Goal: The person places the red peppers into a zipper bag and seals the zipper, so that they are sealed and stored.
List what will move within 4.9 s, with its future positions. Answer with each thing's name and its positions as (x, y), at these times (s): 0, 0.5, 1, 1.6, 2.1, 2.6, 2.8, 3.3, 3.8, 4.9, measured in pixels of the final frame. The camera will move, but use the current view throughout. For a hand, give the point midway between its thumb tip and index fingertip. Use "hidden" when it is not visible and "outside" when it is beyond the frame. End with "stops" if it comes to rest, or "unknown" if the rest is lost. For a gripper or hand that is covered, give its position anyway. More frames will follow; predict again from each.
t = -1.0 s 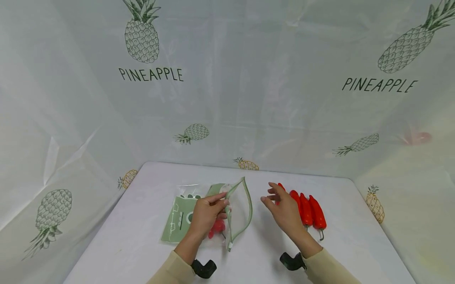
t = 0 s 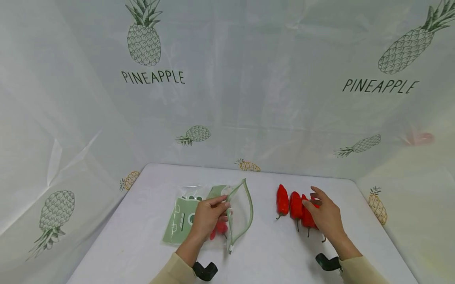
red pepper: (319, 216) (319, 216) (319, 216) (319, 216) (320, 214) (325, 204) (327, 202) (322, 196) (310, 195) (282, 198)
right hand: (312, 197) (329, 201) (327, 206) (323, 209) (326, 211) (333, 200) (335, 197) (330, 192) (317, 192) (288, 194)

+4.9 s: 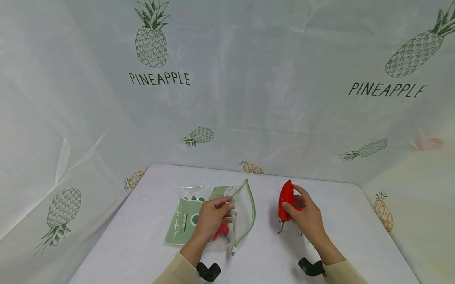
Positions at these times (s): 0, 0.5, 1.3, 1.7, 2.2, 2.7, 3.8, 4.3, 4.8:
red pepper: (286, 201) (275, 201) (255, 203) (249, 207) (245, 212) (242, 213) (231, 226) stops
right hand: (291, 197) (280, 197) (259, 199) (252, 202) (244, 204) (241, 207) (246, 200) (254, 194) (267, 190)

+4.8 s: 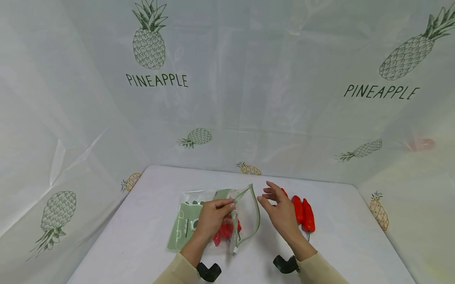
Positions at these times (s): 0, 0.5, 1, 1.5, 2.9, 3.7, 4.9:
red pepper: (308, 216) (308, 216) (308, 216) (308, 216) (308, 216) (314, 209) (303, 203)
right hand: (265, 191) (286, 192) (308, 198) (316, 203) (313, 211) (320, 208) (310, 199)

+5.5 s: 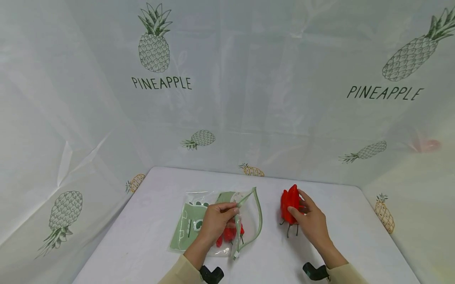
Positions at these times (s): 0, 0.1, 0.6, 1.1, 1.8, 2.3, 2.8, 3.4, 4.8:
red pepper: (292, 205) (291, 206) (284, 207) (275, 212) (259, 212) (252, 214) (247, 216) (244, 217) (243, 218)
right hand: (298, 202) (296, 202) (290, 203) (280, 207) (262, 209) (255, 209) (248, 212) (247, 212) (268, 202)

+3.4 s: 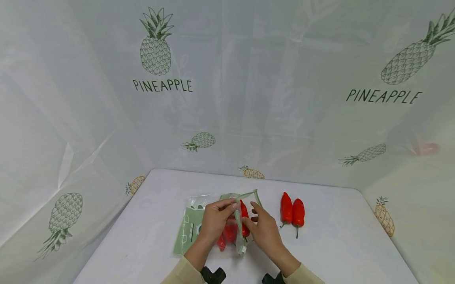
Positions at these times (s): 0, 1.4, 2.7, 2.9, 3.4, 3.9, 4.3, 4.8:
red pepper: (298, 213) (298, 213) (298, 213) (298, 213) (298, 213) (298, 213) (299, 213) (308, 211)
right hand: (247, 214) (268, 204) (306, 208) (307, 210) (306, 212) (305, 213) (307, 215) (316, 214)

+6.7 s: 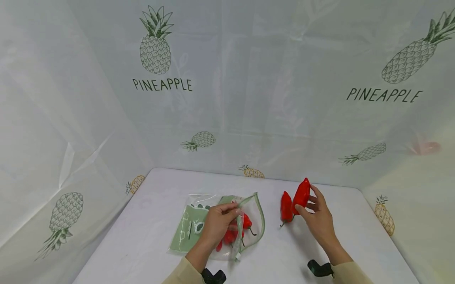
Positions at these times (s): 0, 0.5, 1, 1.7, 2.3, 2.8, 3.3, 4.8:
red pepper: (301, 197) (286, 199) (266, 212) (251, 220) (251, 215) (247, 210) (245, 219) (245, 219)
left hand: (242, 210) (242, 210) (241, 206) (245, 209) (250, 216) (244, 206) (240, 204) (243, 210)
right hand: (308, 198) (292, 199) (267, 210) (251, 217) (251, 211) (248, 210) (255, 205) (293, 190)

